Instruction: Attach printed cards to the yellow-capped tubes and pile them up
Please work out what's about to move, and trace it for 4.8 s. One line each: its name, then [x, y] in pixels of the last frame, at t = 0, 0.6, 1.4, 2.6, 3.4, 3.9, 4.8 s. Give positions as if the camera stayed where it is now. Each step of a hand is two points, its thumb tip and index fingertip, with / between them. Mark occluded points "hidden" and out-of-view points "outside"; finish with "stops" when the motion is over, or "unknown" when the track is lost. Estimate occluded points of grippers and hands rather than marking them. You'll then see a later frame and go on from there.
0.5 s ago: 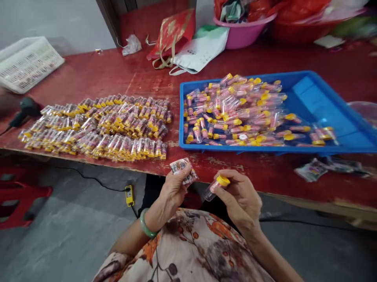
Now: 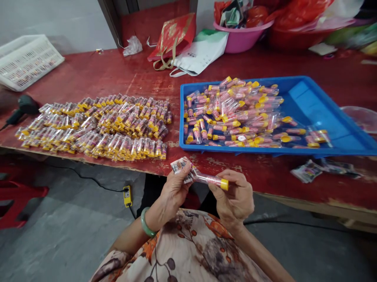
stack of printed card sleeves: [181, 168] [180, 167] [177, 166] [179, 166] [187, 176] [186, 176] [191, 170]
yellow-capped clear tube: [212, 182] [206, 181] [202, 183] [199, 179] [199, 178] [198, 178] [199, 171]
printed card sleeve: [190, 172] [189, 167] [187, 167] [190, 168] [198, 176] [198, 176] [199, 169]
left hand: [193, 164]/[189, 164] [190, 161]/[185, 164] [188, 159]/[182, 163] [191, 165]/[188, 166] [202, 184]/[201, 181] [199, 182]/[198, 179] [211, 178]/[201, 174]
right hand: [211, 183]/[224, 179] [204, 186]/[216, 188] [202, 189]/[207, 191] [197, 186]/[205, 185] [193, 185]/[210, 180] [207, 190]/[203, 181] [201, 187]/[205, 185]

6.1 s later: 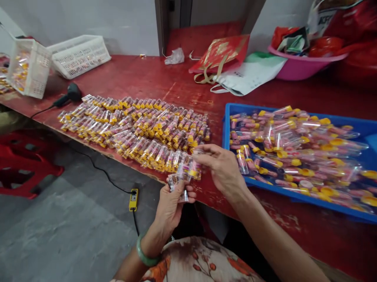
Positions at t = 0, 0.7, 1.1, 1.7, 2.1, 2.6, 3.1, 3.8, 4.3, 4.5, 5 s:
stack of printed card sleeves: [176, 186] [166, 183] [165, 182] [210, 192] [234, 192] [258, 203] [272, 192] [271, 194] [267, 196] [261, 193] [266, 199]
yellow-capped clear tube: [195, 164] [181, 166] hidden hidden hidden hidden hidden hidden hidden hidden hidden
yellow-capped clear tube: hidden hidden hidden hidden [306, 217] [300, 232] outside [351, 253] [345, 247] [363, 262] [341, 254]
printed card sleeve: [196, 161] [181, 164] hidden hidden hidden hidden hidden hidden hidden hidden hidden
printed card sleeve: hidden hidden hidden hidden hidden [278, 214] [341, 238] [316, 226] [298, 218] [284, 210] [294, 217]
left hand: [186, 180]/[188, 182] [175, 178]/[175, 178] [176, 183]/[173, 180] [222, 194]/[216, 193] [253, 195]/[241, 191] [287, 211]/[269, 206] [304, 210]/[271, 192] [301, 208]/[276, 202] [312, 219]/[281, 206] [295, 209]/[261, 203] [305, 212]/[267, 207]
right hand: [194, 156]/[197, 151] [177, 158]/[179, 155] [164, 144]/[173, 147] [253, 164]/[251, 157] [309, 200]/[295, 196] [293, 214]/[290, 217] [370, 240]/[342, 228] [343, 232]/[334, 234] [347, 231]/[331, 227] outside/[366, 254] [343, 266]/[365, 268]

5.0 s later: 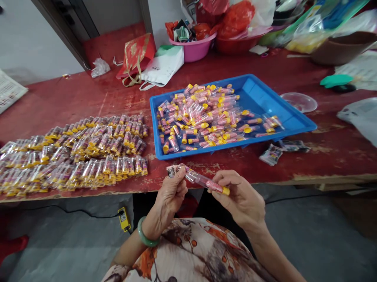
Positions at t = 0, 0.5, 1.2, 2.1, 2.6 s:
stack of printed card sleeves: [173, 172] [172, 174] [177, 177] [175, 183] [158, 182]
yellow-capped clear tube: [211, 185] [205, 188] [194, 180] [189, 179] [170, 181]
printed card sleeve: [190, 175] [189, 177] [192, 177] [188, 177] [169, 179]
left hand: [188, 169]/[179, 175] [184, 171]/[178, 179] [190, 179]/[182, 184] [190, 183]/[183, 190] [170, 181]/[169, 187]
right hand: [214, 191]/[218, 187] [208, 193]/[208, 189] [206, 190]/[201, 183] [200, 192]/[192, 192] [179, 184]/[177, 173]

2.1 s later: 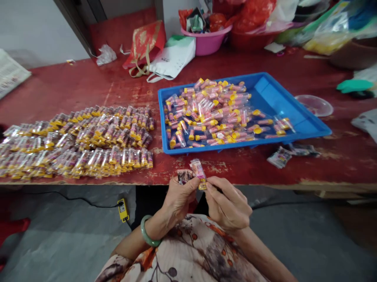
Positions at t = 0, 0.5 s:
stack of printed card sleeves: [184, 177] [167, 175]
yellow-capped clear tube: [199, 175] [180, 175]
printed card sleeve: [199, 172] [179, 173]
left hand: [202, 178]/[192, 185] [181, 175]/[177, 181]
right hand: [210, 188]/[203, 187] [189, 178]/[187, 168]

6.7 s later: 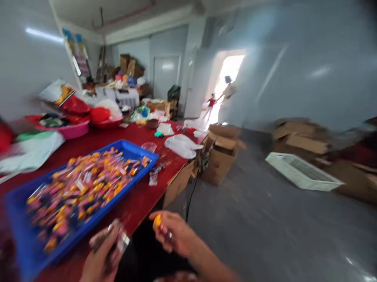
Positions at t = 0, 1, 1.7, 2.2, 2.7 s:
stack of printed card sleeves: [109, 239] [107, 222] [113, 218] [118, 219] [122, 220]
yellow-capped clear tube: [163, 228] [140, 211] [145, 207] [149, 209] [155, 218]
printed card sleeve: hidden [123, 214] [128, 212] [134, 212] [137, 215]
left hand: [123, 228]/[113, 229] [120, 209]/[118, 215] [129, 206]/[123, 216] [139, 211]/[127, 215] [140, 206]/[133, 215]
right hand: [162, 216]/[151, 214] [141, 218]/[138, 205] [151, 208]/[156, 200] [153, 218]/[158, 206] [159, 224]/[166, 213]

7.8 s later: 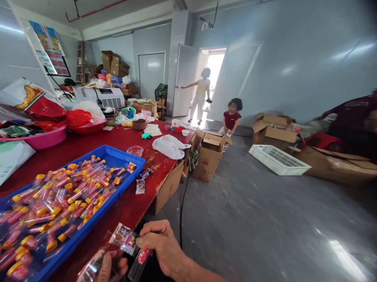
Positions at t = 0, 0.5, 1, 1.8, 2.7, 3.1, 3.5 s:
yellow-capped clear tube: [140, 262] [138, 269] [133, 281] [126, 263] [119, 275] [120, 273] [116, 275]
printed card sleeve: [125, 239] [119, 251] [117, 259] [96, 271] [93, 272] stops
right hand: [138, 242]/[140, 242] [136, 251]/[140, 244] [132, 253]/[134, 255] [131, 259]/[129, 253] [123, 279]/[122, 272] [124, 275]/[123, 270] [121, 277]/[123, 269]

